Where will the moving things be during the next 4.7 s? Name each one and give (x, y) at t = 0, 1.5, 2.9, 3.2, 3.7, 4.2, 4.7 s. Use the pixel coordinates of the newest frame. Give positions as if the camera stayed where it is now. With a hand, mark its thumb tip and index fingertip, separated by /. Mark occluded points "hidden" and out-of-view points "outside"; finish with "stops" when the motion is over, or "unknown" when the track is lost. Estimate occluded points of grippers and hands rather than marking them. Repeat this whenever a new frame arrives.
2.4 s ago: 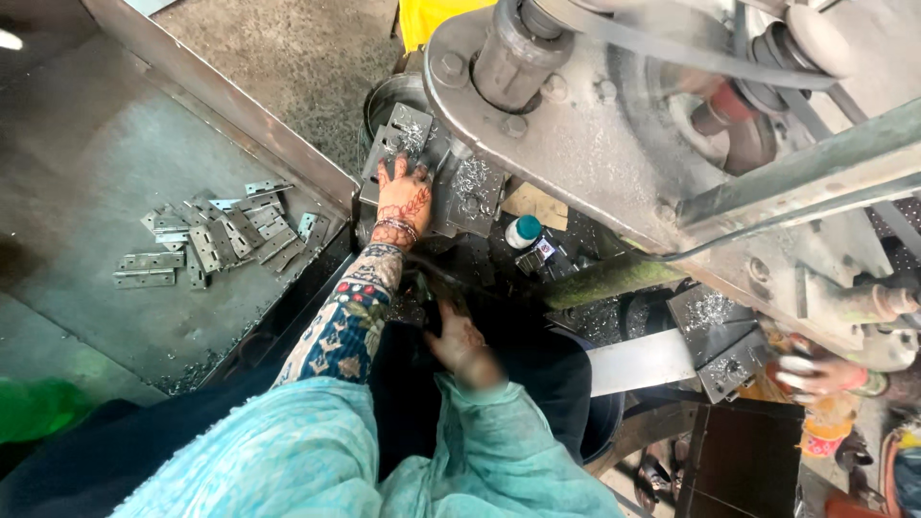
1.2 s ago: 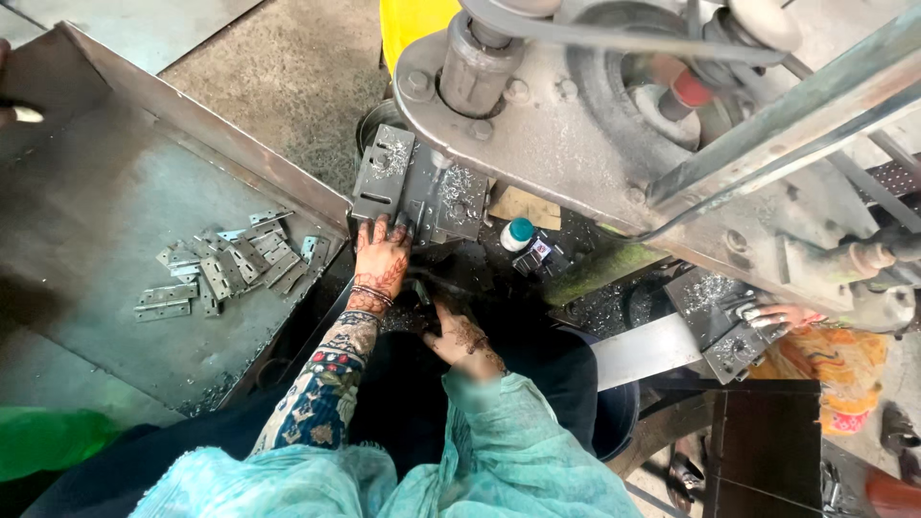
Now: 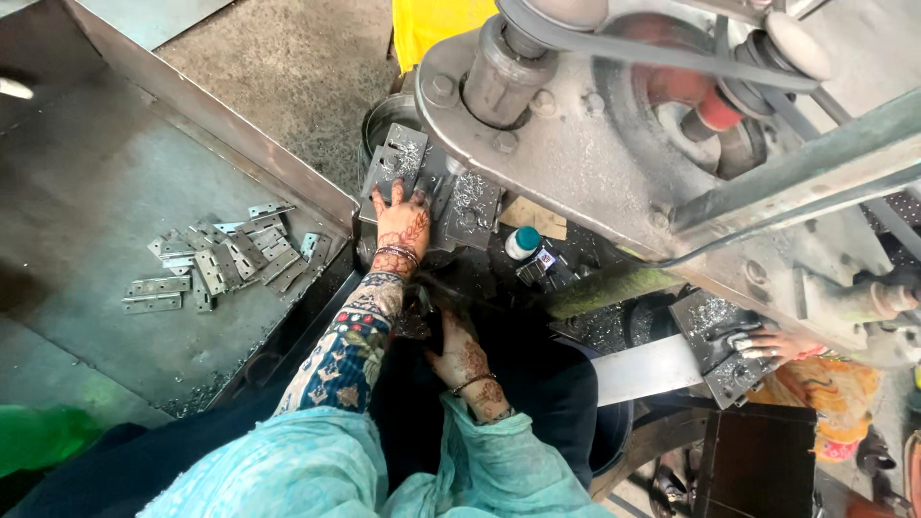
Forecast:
dark bent metal lever handle: (427, 305) (427, 312) (409, 295) (413, 295) (417, 286) (425, 290) (425, 290)
steel butt hinge: (429, 193) (436, 164) hidden hidden hidden hidden hidden
steel butt hinge: hidden hidden (225, 283) (215, 274) (390, 212) (427, 216) (432, 208)
left hand: (419, 214)/(426, 196) (436, 196)/(441, 179) (236, 285)/(202, 282) (231, 283)/(203, 276) (371, 215)/(356, 187) (425, 242)/(418, 219) (429, 238)/(420, 228)
right hand: (425, 348)/(445, 297) (424, 365)/(440, 325) (433, 340)/(441, 307) (434, 340)/(441, 306) (427, 339)/(435, 301) stops

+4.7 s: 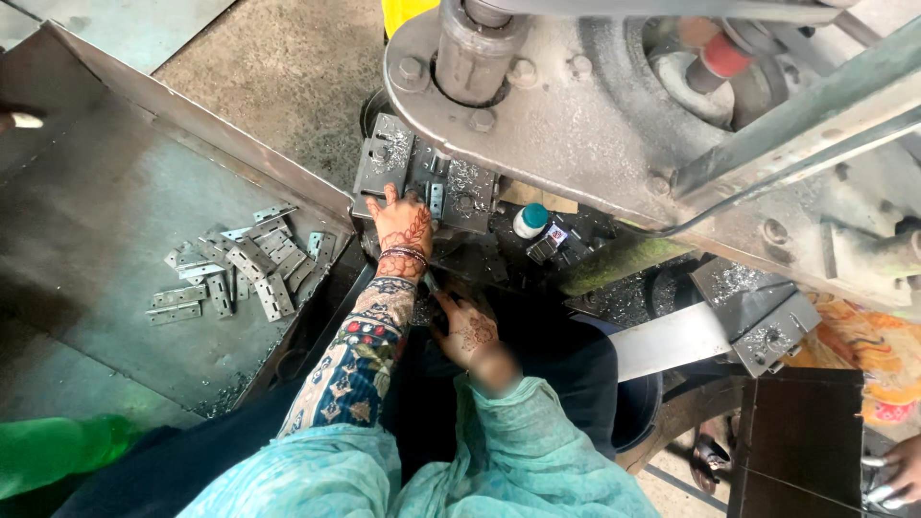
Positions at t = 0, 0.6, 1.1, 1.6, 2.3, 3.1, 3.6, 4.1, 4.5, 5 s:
dark bent metal lever handle: (429, 282) (429, 282) (426, 276) (413, 282) (389, 292) (413, 286) (428, 282) (433, 289) (436, 305) (427, 316)
steel butt hinge: (430, 199) (431, 197) (428, 200) (459, 243) (467, 287) (427, 265) (419, 204) (432, 181) (432, 174) (425, 175)
left hand: (430, 229)/(420, 219) (418, 215)/(416, 206) (416, 220)/(415, 213) (447, 276)/(442, 258) (447, 311)/(446, 293) (398, 300)/(380, 268) (414, 245)/(412, 226) (418, 208)/(422, 197) (416, 205)/(422, 196) (413, 198)/(420, 186)
right hand: (431, 328)/(435, 288) (427, 332)/(435, 288) (431, 323)/(439, 280) (470, 248)/(466, 248) (472, 315)/(472, 303) (446, 282)/(446, 280) (444, 298)/(439, 276) (435, 332)/(448, 289) (433, 363)/(454, 315) (425, 366)/(444, 319)

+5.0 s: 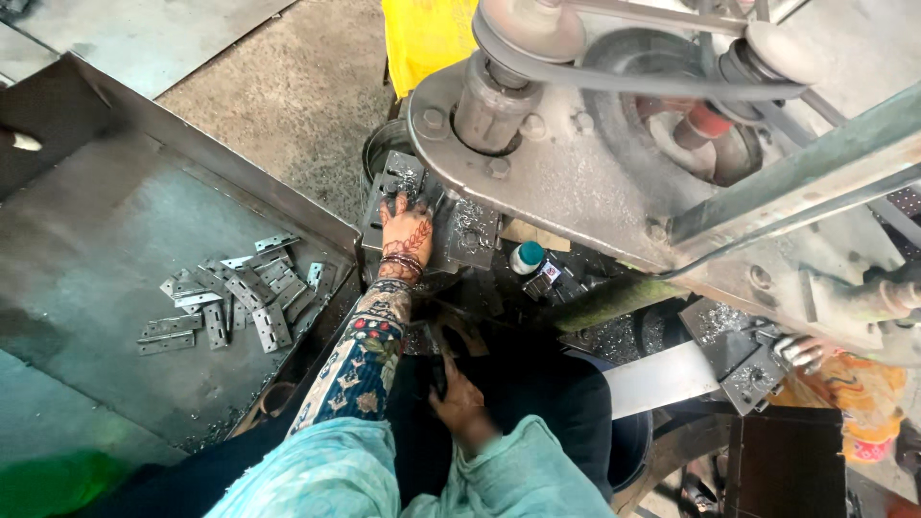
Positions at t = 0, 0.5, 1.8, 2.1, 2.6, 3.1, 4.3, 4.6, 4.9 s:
dark bent metal lever handle: (432, 342) (431, 328) (435, 316) (435, 316) (430, 318) (441, 341) (439, 335) (444, 333) (437, 330)
steel butt hinge: (433, 204) (436, 203) (430, 275) (432, 239) (427, 230) (435, 220) (444, 210) (440, 209) (439, 203)
left hand: (422, 227)/(428, 215) (425, 228)/(432, 209) (402, 274)/(402, 265) (399, 255)/(397, 226) (426, 259)/(420, 237) (423, 242)/(428, 225) (432, 227)/(432, 222) (432, 231)/(432, 219) (432, 224)/(435, 210)
right hand: (429, 394)/(448, 346) (433, 379)/(447, 334) (451, 294)/(459, 273) (457, 259)/(463, 247) (430, 357)/(435, 321) (437, 391)/(454, 346) (440, 383)/(455, 337) stops

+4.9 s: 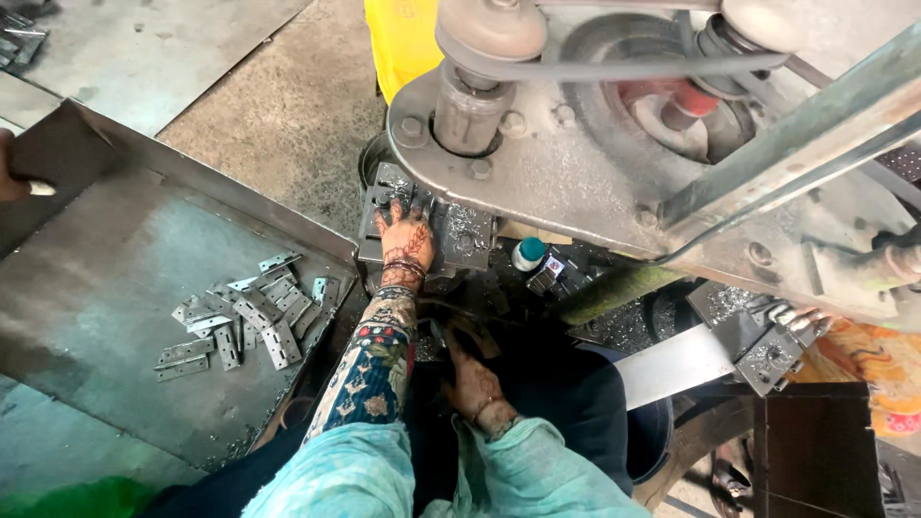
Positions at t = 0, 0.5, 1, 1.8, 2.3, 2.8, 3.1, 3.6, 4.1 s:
dark bent metal lever handle: (437, 335) (437, 321) (414, 324) (429, 318) (439, 324) (442, 331) (444, 341) (437, 324) (440, 327)
steel butt hinge: (432, 210) (384, 241) hidden hidden hidden hidden hidden hidden hidden
steel butt hinge: hidden hidden (281, 327) (300, 271) (428, 250) (434, 219) (435, 209) stops
left hand: (426, 232)/(428, 218) (390, 255)/(383, 232) (291, 338)/(267, 325) (307, 286)/(275, 263) (430, 278)/(428, 243) (433, 247)/(424, 238) (435, 234)/(426, 226) (423, 230)/(426, 219) (427, 238)/(430, 220)
right hand: (444, 384)/(454, 340) (448, 368)/(455, 326) (439, 364)/(447, 328) (438, 367)/(444, 328) (439, 369)/(442, 324) (441, 366)/(451, 326) (441, 383)/(457, 339) (440, 371)/(451, 329) (444, 372)/(455, 329)

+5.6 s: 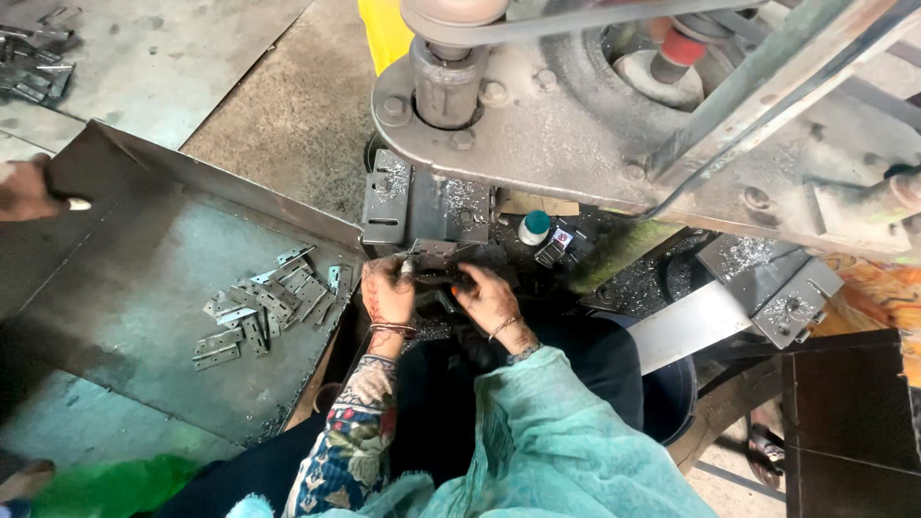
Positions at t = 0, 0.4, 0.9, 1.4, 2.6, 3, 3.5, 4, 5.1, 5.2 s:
dark bent metal lever handle: (443, 299) (443, 299) (452, 309) (454, 314) (458, 317) (432, 290) (432, 292) (444, 290) (455, 319) (453, 319)
steel butt hinge: (433, 265) (426, 233) (434, 207) (435, 194) (434, 187) hidden hidden hidden hidden hidden
steel butt hinge: hidden hidden hidden hidden hidden hidden (319, 302) (398, 236) (436, 197) (437, 197)
left hand: (409, 267)/(406, 258) (405, 256)/(396, 223) (433, 241)/(428, 231) (429, 223)/(430, 205) (439, 215)/(438, 197) (339, 301)/(321, 284) (333, 318)/(319, 295) (400, 256)/(390, 229) (431, 222)/(429, 213) (430, 223)/(428, 213)
right hand: (457, 294)/(463, 270) (451, 251)/(449, 235) (456, 355)/(464, 311) (460, 366)/(470, 322) (465, 368)/(472, 326) (460, 327)/(463, 294) (457, 330)/(461, 300) (456, 336)/(459, 304) (457, 355)/(466, 310) (457, 360)/(468, 316)

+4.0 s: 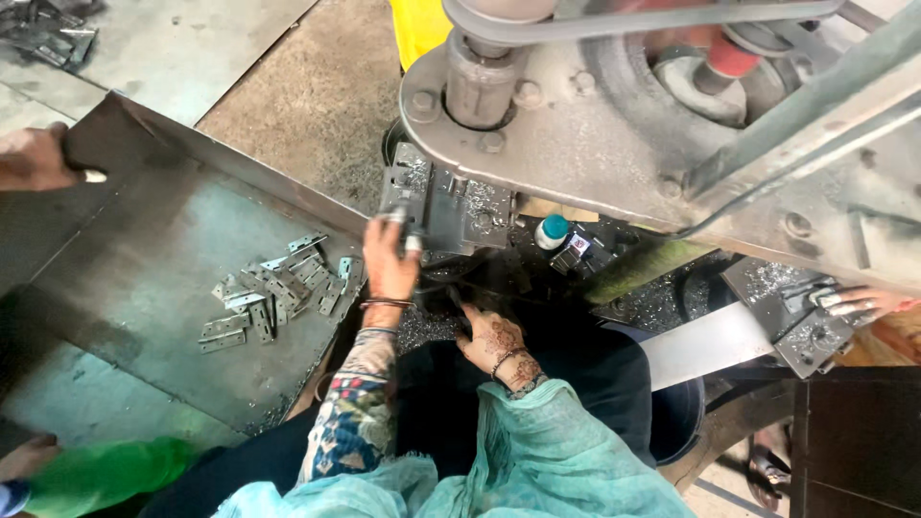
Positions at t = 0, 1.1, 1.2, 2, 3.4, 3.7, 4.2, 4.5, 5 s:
dark bent metal lever handle: (449, 291) (458, 320) (455, 320) (460, 320) (452, 303) (450, 295) (450, 314) (450, 314) (456, 308)
steel butt hinge: (407, 230) (449, 193) (450, 194) (450, 195) (446, 184) (438, 226) (452, 263) (446, 245) (447, 204)
left hand: (407, 251)/(400, 223) (442, 219)/(440, 208) (440, 219)/(439, 209) (439, 219)/(442, 209) (437, 221)/(442, 201) (427, 265)/(430, 243) (427, 259)/(427, 244) (418, 255)/(420, 218) (439, 224)/(443, 206)
right hand: (457, 338)/(463, 305) (455, 357)/(469, 311) (455, 361)/(470, 317) (460, 366)/(473, 324) (457, 354)/(466, 308) (453, 341)/(463, 297) (480, 275)/(483, 250) (465, 268)/(463, 252) (460, 353)/(472, 312)

